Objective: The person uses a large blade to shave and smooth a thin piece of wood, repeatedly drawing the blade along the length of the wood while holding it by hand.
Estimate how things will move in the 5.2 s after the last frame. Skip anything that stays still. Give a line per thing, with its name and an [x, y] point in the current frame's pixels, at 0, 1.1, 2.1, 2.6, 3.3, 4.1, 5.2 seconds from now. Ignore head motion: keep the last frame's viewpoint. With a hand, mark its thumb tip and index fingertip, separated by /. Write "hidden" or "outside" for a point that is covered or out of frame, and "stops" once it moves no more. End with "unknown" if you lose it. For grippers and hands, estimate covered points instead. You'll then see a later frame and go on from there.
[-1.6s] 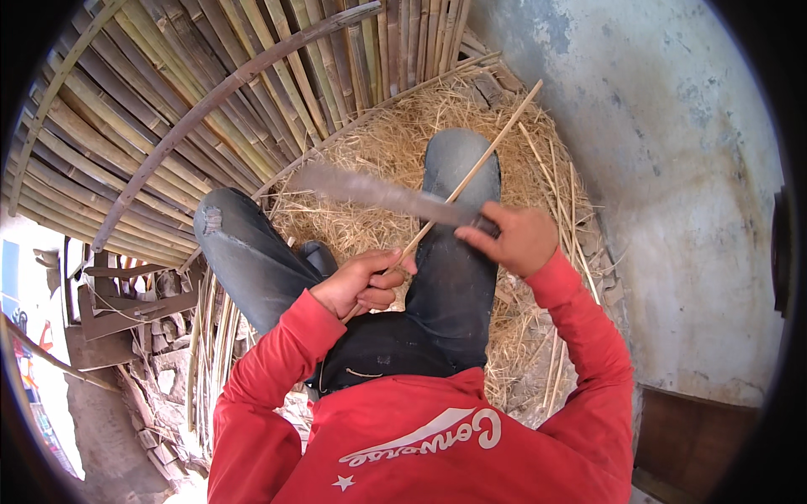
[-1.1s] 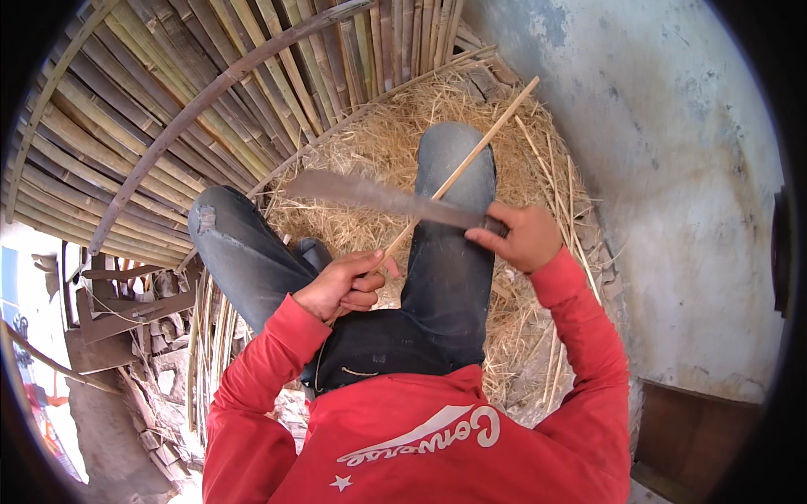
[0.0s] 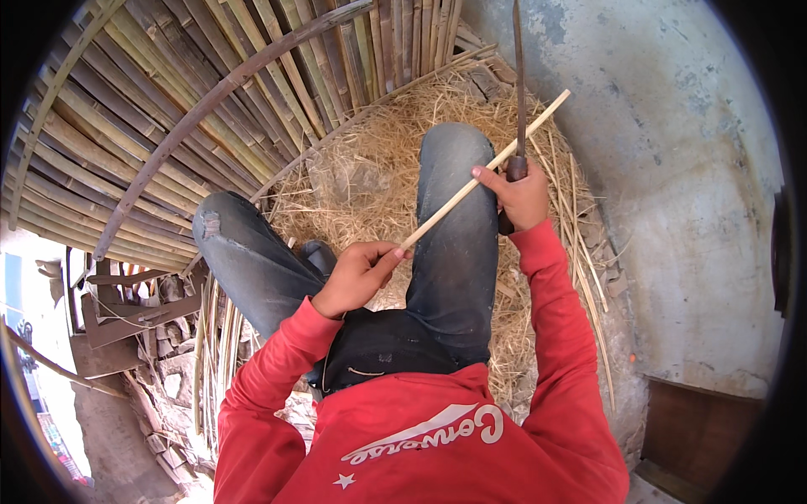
large machete with dark handle: [521, 113] [524, 121] [425, 174] [445, 139] [452, 135] [426, 177] [497, 118]
thin pale bamboo strip: [451, 203] [405, 213] [472, 163] [469, 164] [472, 160] [474, 147] [460, 169]
left hand: [400, 251]/[409, 259] [270, 318]/[269, 314] [418, 229]/[415, 227] [416, 230]/[413, 226] [420, 233]/[416, 226] [402, 251]/[397, 240] [372, 281]/[374, 280]
right hand: [477, 170]/[500, 177] [489, 171]/[508, 188] [474, 215]/[504, 208] [487, 190]/[514, 183] [492, 192]/[521, 194] [476, 209]/[506, 203] [522, 169]/[541, 176]

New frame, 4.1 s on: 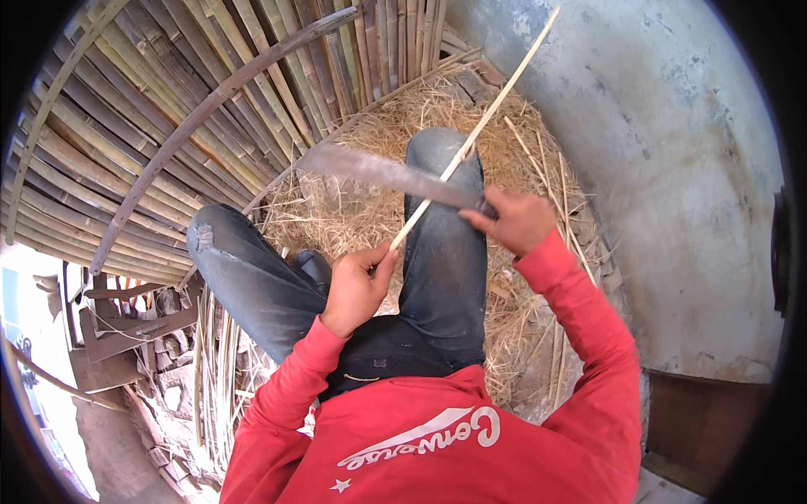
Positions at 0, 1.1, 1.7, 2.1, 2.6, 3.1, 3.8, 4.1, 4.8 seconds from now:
large machete with dark handle: [416, 183] [486, 122] [504, 112] [505, 105] [474, 119] [453, 132] [526, 101] [550, 100] [468, 165]
thin pale bamboo strip: [463, 151] [450, 173] [451, 179] [437, 186] [435, 189] [435, 193] [432, 198] [444, 189] [423, 198]
left hand: [395, 256]/[389, 246] [366, 286]/[368, 285] [357, 290]/[359, 286] [337, 301]/[351, 308] [332, 307]/[341, 310] [332, 311]/[338, 306] [329, 314]/[336, 310] [345, 293]/[344, 285] [371, 254]/[368, 248]
right hand: [467, 213]/[496, 205] [511, 171]/[531, 178] [523, 153]/[529, 180] [517, 153]/[539, 162] [500, 164]/[525, 166] [492, 173]/[517, 173] [535, 139]/[550, 151] [541, 156]/[534, 167] [501, 188]/[493, 208]

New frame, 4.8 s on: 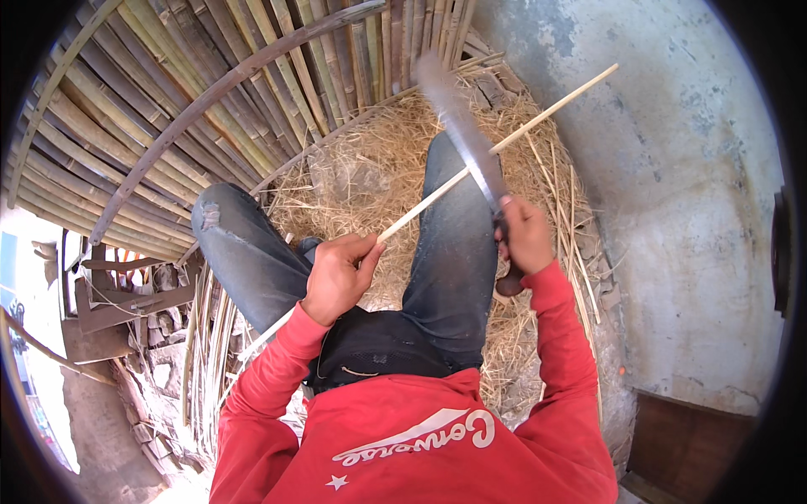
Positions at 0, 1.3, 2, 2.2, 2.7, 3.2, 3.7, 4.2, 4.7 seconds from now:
large machete with dark handle: [482, 168] [523, 146] [526, 147] [507, 157] [504, 162] [518, 154] [500, 163] [507, 162] [533, 151]
left hand: [378, 249]/[375, 242] [384, 246]/[380, 240] [383, 244]/[378, 239] [382, 241]/[377, 236] [372, 248]/[368, 235] [321, 271]/[319, 271] [334, 260]/[330, 262] stops
right hand: [512, 194]/[503, 212] [533, 179]/[523, 195] [525, 180]/[516, 201] [522, 183]/[514, 205] [519, 188]/[511, 210] [531, 175]/[519, 193] [516, 187]/[507, 211] [530, 184]/[520, 204] [539, 177]/[525, 196]

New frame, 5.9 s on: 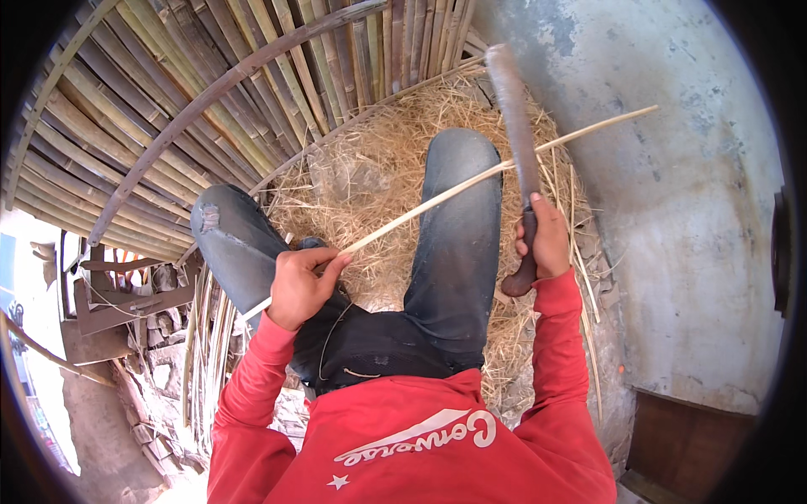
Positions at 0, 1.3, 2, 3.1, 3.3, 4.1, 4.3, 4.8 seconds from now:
large machete with dark handle: [526, 164] [481, 171] [566, 141] [495, 169] [506, 160] [500, 170] [561, 155] [578, 150]
thin pale bamboo strip: [446, 194] [433, 186] [431, 187] [424, 191] [429, 187] [419, 187] [416, 186] [412, 188]
left hand: [346, 258]/[339, 258] [343, 259]/[338, 259] [332, 259]/[324, 255] [335, 257]/[332, 249] [330, 257]/[328, 247] [318, 262]/[323, 244] [317, 261]/[322, 244] [320, 255]/[314, 248]
right hand: [532, 194]/[521, 213] [500, 201]/[493, 212] [559, 168]/[549, 182] [511, 198]/[507, 214] [517, 192]/[511, 210] [519, 195]/[515, 211] [552, 185]/[543, 199] [576, 180]/[568, 195]

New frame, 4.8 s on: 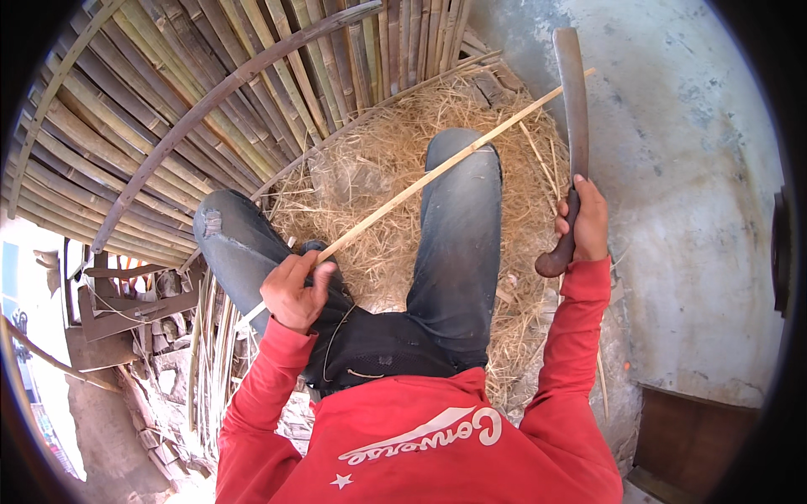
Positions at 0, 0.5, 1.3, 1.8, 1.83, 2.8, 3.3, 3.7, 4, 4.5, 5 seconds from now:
large machete with dark handle: [579, 149] [526, 169] [500, 175] [502, 175] [519, 168] [519, 169] [482, 186] [482, 181] [472, 190] [515, 166] [476, 191]
thin pale bamboo strip: [414, 189] [431, 200] [430, 200] [436, 198] [435, 200] [455, 184] [466, 175] [476, 170] [482, 171] [486, 177] [484, 178]
left hand: [323, 257]/[317, 250] [329, 250]/[320, 259] [331, 254]/[322, 258] [336, 253]/[327, 256] [336, 254]/[327, 257] [344, 267]/[343, 280] [351, 265]/[352, 286] [361, 263]/[363, 286] [371, 262]/[376, 283] [370, 266]/[378, 292] [372, 267]/[381, 293]
right hand: [577, 178]/[569, 194] [531, 201]/[525, 215] [513, 207]/[508, 222] [513, 215]/[509, 229] [526, 204]/[519, 219] [519, 210]/[517, 218] [499, 227]/[497, 224] [497, 220]/[494, 221] [488, 228]/[482, 227] [511, 210]/[508, 218] [501, 220]/[496, 225]

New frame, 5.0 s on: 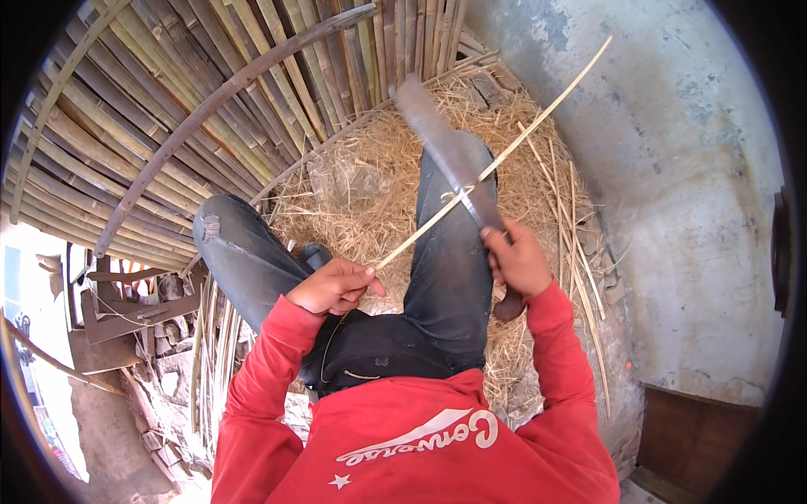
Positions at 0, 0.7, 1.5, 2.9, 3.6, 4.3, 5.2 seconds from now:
large machete with dark handle: [472, 193] [519, 145] [530, 176] [417, 212] [428, 180] [457, 160] [447, 161]
thin pale bamboo strip: [479, 179] [345, 104] [321, 263] [455, 191] [445, 196] [445, 194] [431, 197]
left hand: [368, 270]/[377, 296] [309, 193]/[328, 210] [428, 217]/[445, 207] [401, 258]/[394, 258] [382, 264]/[375, 266] [379, 273]/[374, 278] [361, 289]/[357, 295]
right hand: [497, 221]/[492, 226] [517, 204]/[509, 221] [492, 184]/[497, 180] [464, 260]/[501, 252] [474, 231]/[507, 235] [491, 220]/[520, 224] [487, 217]/[519, 223]

